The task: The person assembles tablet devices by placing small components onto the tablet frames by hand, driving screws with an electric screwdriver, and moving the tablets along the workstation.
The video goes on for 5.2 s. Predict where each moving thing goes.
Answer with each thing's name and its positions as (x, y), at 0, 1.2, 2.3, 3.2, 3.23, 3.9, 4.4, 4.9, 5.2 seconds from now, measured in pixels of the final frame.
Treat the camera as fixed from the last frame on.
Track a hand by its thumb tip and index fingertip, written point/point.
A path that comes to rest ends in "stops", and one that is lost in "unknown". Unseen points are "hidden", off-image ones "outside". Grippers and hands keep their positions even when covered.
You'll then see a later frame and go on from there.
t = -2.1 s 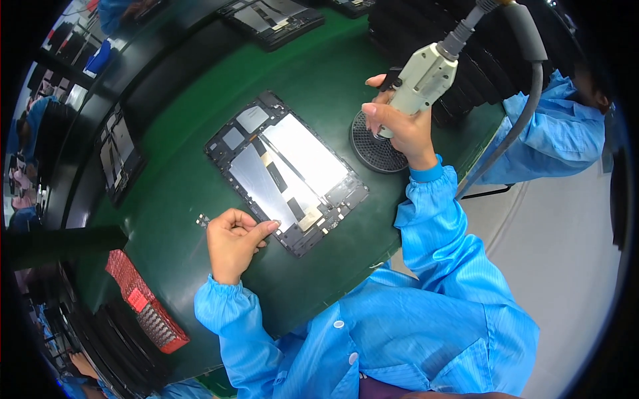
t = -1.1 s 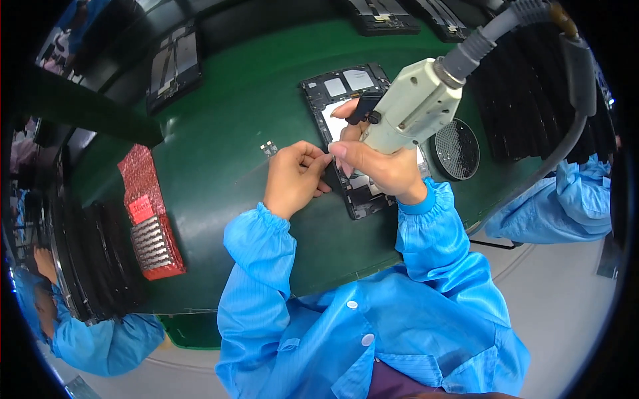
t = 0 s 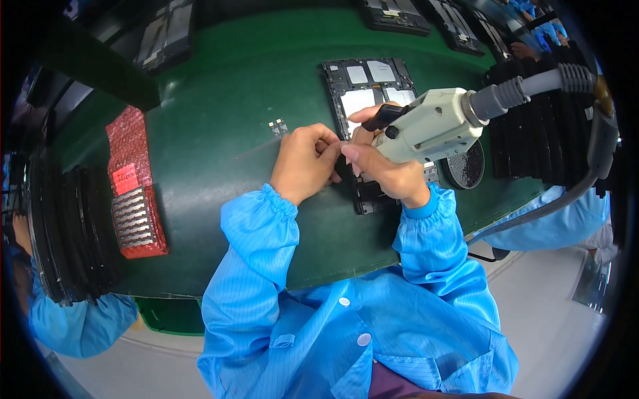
white electric screwdriver: (427, 126) (507, 203) (487, 202) (489, 283) (487, 281) (424, 104) (442, 125) (474, 128) (517, 140)
open tablet frame: (377, 132) (377, 132) (373, 118) (603, 125) (604, 124) (599, 120) hidden hidden hidden
open tablet frame: (394, 12) (394, 12) (394, 12) (394, 12) (394, 12) (394, 12) (286, 4) (288, 14) (344, 128)
left hand: (337, 146)/(336, 150) (492, 397)/(501, 362) (356, 143)/(352, 132) unknown
right hand: (346, 149)/(347, 115) (474, 231)/(472, 184) (461, 239)/(464, 206) (469, 323)/(466, 312) (467, 323)/(465, 312) (407, 172)/(388, 110) (411, 160)/(403, 122) (440, 153)/(437, 114) (480, 144)/(481, 108)

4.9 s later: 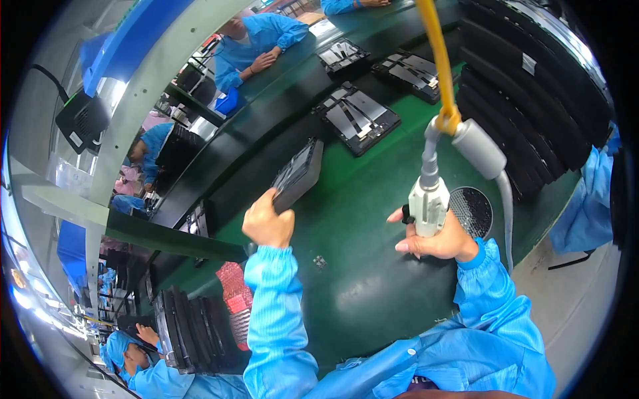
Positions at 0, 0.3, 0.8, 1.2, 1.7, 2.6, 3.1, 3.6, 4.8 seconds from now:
white electric screwdriver: (429, 205) (476, 182) (499, 162) (484, 162) (483, 163) (470, 206) (431, 230) (420, 243) (389, 262)
open tablet frame: (298, 175) (361, 245) (391, 248) stops
small metal component: (318, 261) (318, 261) (318, 261) (318, 261) (318, 261) (318, 257) (355, 292) (375, 291) hidden
left hand: (279, 209)/(274, 190) (344, 289)/(342, 273) (406, 313)/(403, 290) (331, 269)/(321, 256) (320, 264)/(312, 254) (316, 262)/(312, 254) (354, 293)/(354, 288) (374, 287)/(372, 287) (376, 278)/(367, 272)
right hand: (399, 248)/(394, 216) (433, 219)/(432, 182) (457, 182)/(460, 160) (450, 185)/(452, 162) (448, 186)/(453, 169) (407, 237)/(411, 203) (373, 270)/(370, 238) (365, 286)/(362, 254) (350, 297)/(345, 275)

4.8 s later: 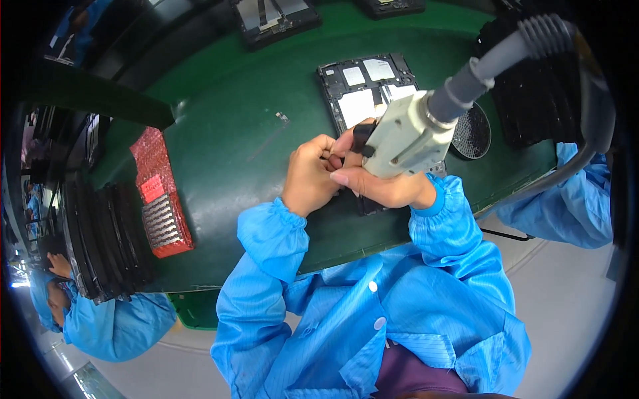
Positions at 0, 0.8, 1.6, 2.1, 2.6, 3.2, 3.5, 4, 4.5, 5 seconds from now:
white electric screwdriver: (409, 137) (510, 83) (497, 81) (501, 88) (427, 80) (471, 87) (524, 182) (536, 161) (469, 127) (475, 132)
open tablet frame: (377, 130) (377, 130) (377, 130) (377, 130) (377, 130) (377, 130) (377, 130) (376, 82) outside outside
open tablet frame: (275, 18) (275, 18) (275, 18) (275, 18) (275, 18) (275, 18) (275, 18) (275, 18) (275, 18) (183, 43)
left hand: (351, 167)/(341, 156) (301, 157)/(281, 125) (369, 217)/(382, 204) (387, 195)/(402, 176) (394, 196)/(404, 177) (388, 196)/(400, 178) (358, 192)/(334, 158) (326, 114)/(311, 93) outside (195, 82)/(194, 65)
right hand: (338, 178)/(336, 143) (468, 80)/(474, 63) (457, 79)/(463, 67) (427, 94)/(433, 61) (360, 110)/(363, 77) (401, 123)/(402, 81) (491, 220)/(477, 185) (503, 205)/(500, 175) (456, 174)/(430, 142) (448, 171)/(425, 137)

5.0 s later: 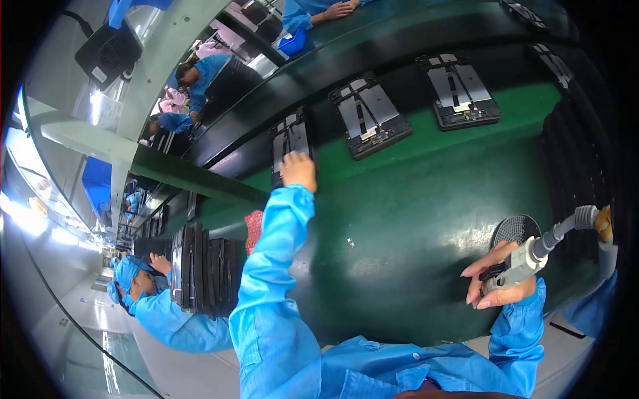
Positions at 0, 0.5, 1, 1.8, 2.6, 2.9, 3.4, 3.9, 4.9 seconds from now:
white electric screwdriver: (515, 267) (520, 255) (544, 258) (578, 211) (579, 211) (580, 237) (563, 253) (559, 259) (459, 265)
open tablet frame: (292, 145) (289, 134) (375, 196) (461, 247) (453, 246) stops
small metal component: (350, 242) (350, 242) (350, 242) (350, 242) (350, 242) (363, 241) (368, 240) (378, 270) hidden
left hand: (305, 173)/(304, 158) (288, 159)/(279, 147) (339, 247)/(344, 223) (448, 320)/(453, 306) (344, 246)/(345, 235) (362, 247)/(355, 231) (366, 238)/(365, 231) (375, 271)/(377, 267) (419, 276)/(420, 271)
right hand: (480, 304)/(467, 272) (482, 299)/(470, 255) (502, 297)/(499, 253) (538, 216)/(548, 192) (538, 217)/(547, 196) (529, 234)/(542, 203) (504, 255)/(521, 221) (493, 263)/(508, 224) (397, 290)/(405, 258)

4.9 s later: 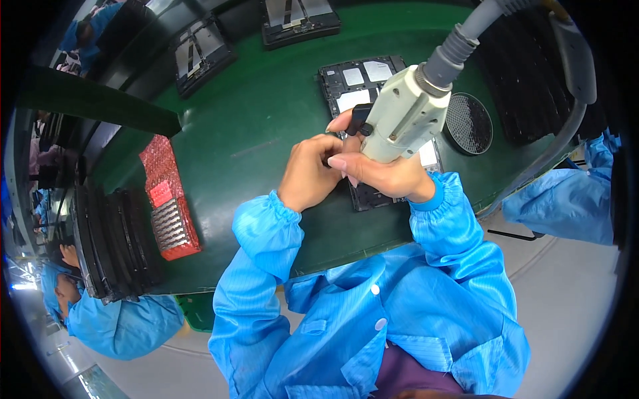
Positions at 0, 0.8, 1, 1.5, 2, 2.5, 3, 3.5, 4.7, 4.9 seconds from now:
white electric screwdriver: (404, 115) (362, 145) (428, 108) (505, 87) (493, 82) (401, 78) (393, 80) (440, 87) (571, 286) (572, 281)
left hand: (348, 163)/(348, 156) (340, 157)/(341, 144) (344, 164)/(335, 152) (380, 208)/(387, 192) (381, 207)/(388, 190) (395, 193)/(408, 176) (398, 193)/(410, 177) (390, 185)/(401, 165) unknown
right hand: (335, 160)/(335, 120) (322, 178)/(319, 153) (378, 135)/(382, 99) (466, 86)/(472, 69) (456, 86)/(464, 71) (345, 114)/(346, 79) (337, 118)/(340, 86) (389, 117)/(391, 79) (536, 311)/(530, 308) (533, 301)/(527, 302)

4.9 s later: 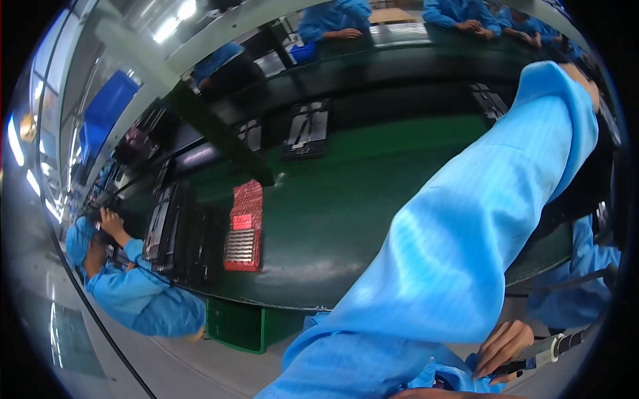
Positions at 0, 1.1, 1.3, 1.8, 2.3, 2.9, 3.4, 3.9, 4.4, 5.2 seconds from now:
white electric screwdriver: (534, 357) (409, 216) (414, 218) (431, 231) (497, 201) (506, 184) (488, 171) (486, 171) (483, 182) (509, 190)
open tablet frame: (579, 75) (601, 114) (601, 114) (601, 114) (601, 114) (601, 114) (601, 114) (601, 114) (601, 114) hidden
open tablet frame: (160, 224) hidden hidden (179, 233) (354, 220) (391, 235) stops
left hand: (576, 69)/(560, 67) (240, 132)/(232, 130) (197, 154)/(197, 161) (171, 267)/(167, 265) (321, 251)/(324, 241) (312, 232)/(300, 211) (298, 261)/(299, 254) (301, 249)/(303, 240) (283, 277)/(285, 267) (266, 346)/(264, 338)
right hand: (490, 372)/(479, 370) (379, 250)/(371, 213) (387, 250)/(381, 201) (398, 269)/(384, 228) (456, 222)/(460, 191) (470, 185)/(480, 171) (455, 177)/(463, 164) (455, 178)/(462, 167) (454, 188)/(463, 176) (477, 188)/(488, 173)

